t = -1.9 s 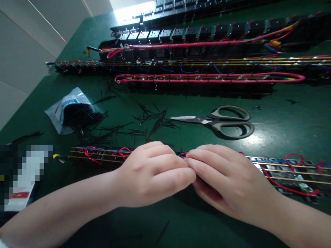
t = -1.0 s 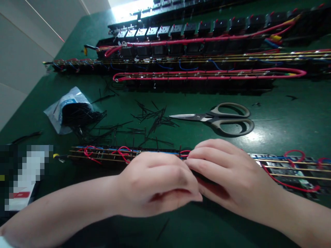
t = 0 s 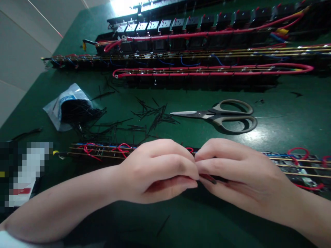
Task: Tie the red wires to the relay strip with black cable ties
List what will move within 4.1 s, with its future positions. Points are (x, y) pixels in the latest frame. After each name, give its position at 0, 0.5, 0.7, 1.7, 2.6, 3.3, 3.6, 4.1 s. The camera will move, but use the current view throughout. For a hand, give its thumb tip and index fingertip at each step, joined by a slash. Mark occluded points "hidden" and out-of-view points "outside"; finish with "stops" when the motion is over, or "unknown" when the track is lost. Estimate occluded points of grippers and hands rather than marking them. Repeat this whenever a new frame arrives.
black cable tie: (208, 179) (211, 145) (213, 145) (210, 143) (207, 143) (210, 145) stops
left hand: (196, 183)/(197, 180) (184, 172)/(187, 151) (180, 165)/(186, 153) (177, 169)/(180, 154) (173, 163)/(174, 159) stops
right hand: (200, 165)/(193, 177) (200, 148)/(198, 153) (201, 147)/(200, 151) (201, 150)/(208, 131) (207, 148)/(212, 132) (208, 144)/(216, 134) (209, 140)/(218, 135) (207, 142)/(217, 135)

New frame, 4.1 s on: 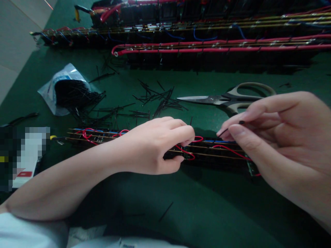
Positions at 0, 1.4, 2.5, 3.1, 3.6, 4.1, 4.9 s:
black cable tie: (230, 129) (221, 134) (220, 134) (220, 136) (219, 139) (217, 138) (211, 133)
right hand: (225, 127)/(241, 119) (220, 134)/(220, 131) (220, 135)/(220, 133) (217, 138)/(218, 135) (217, 143)/(215, 144) (217, 143)/(211, 145) (210, 146)/(204, 149)

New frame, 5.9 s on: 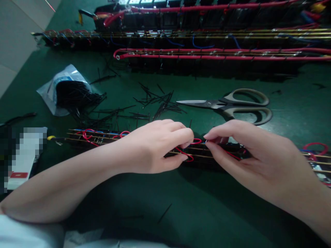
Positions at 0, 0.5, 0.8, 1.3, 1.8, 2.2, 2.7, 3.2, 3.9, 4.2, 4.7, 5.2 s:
black cable tie: (206, 141) (207, 141) (208, 140) (211, 133) (214, 139) (214, 136) (218, 129) (214, 133) (214, 137) (216, 136) (213, 138) (213, 143)
left hand: (182, 151)/(182, 150) (184, 153)/(182, 149) (185, 158)/(183, 149) (185, 156)/(184, 149) (185, 156)/(183, 149) (185, 155)/(183, 150) (186, 153)/(184, 149) stops
right hand: (212, 140)/(206, 142) (213, 139)/(204, 138) (214, 140)/(204, 138) (211, 134)/(210, 132) (218, 135)/(214, 120) (212, 136)/(212, 131) (216, 130)/(214, 125) (215, 133)/(213, 132) (217, 136)/(216, 136) (217, 133)/(217, 132) (218, 135)/(216, 136) (212, 137)/(211, 137)

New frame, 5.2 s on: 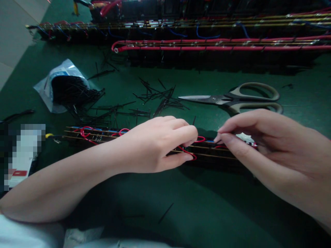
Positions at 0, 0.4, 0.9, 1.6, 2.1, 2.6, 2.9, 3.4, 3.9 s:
right hand: (218, 135)/(217, 135) (224, 130)/(227, 130) (219, 131)/(223, 131) (224, 130)/(230, 133) (218, 136)/(223, 138) (222, 133)/(225, 137) (220, 137)/(223, 139) (221, 138)/(221, 140) (220, 140)/(218, 146)

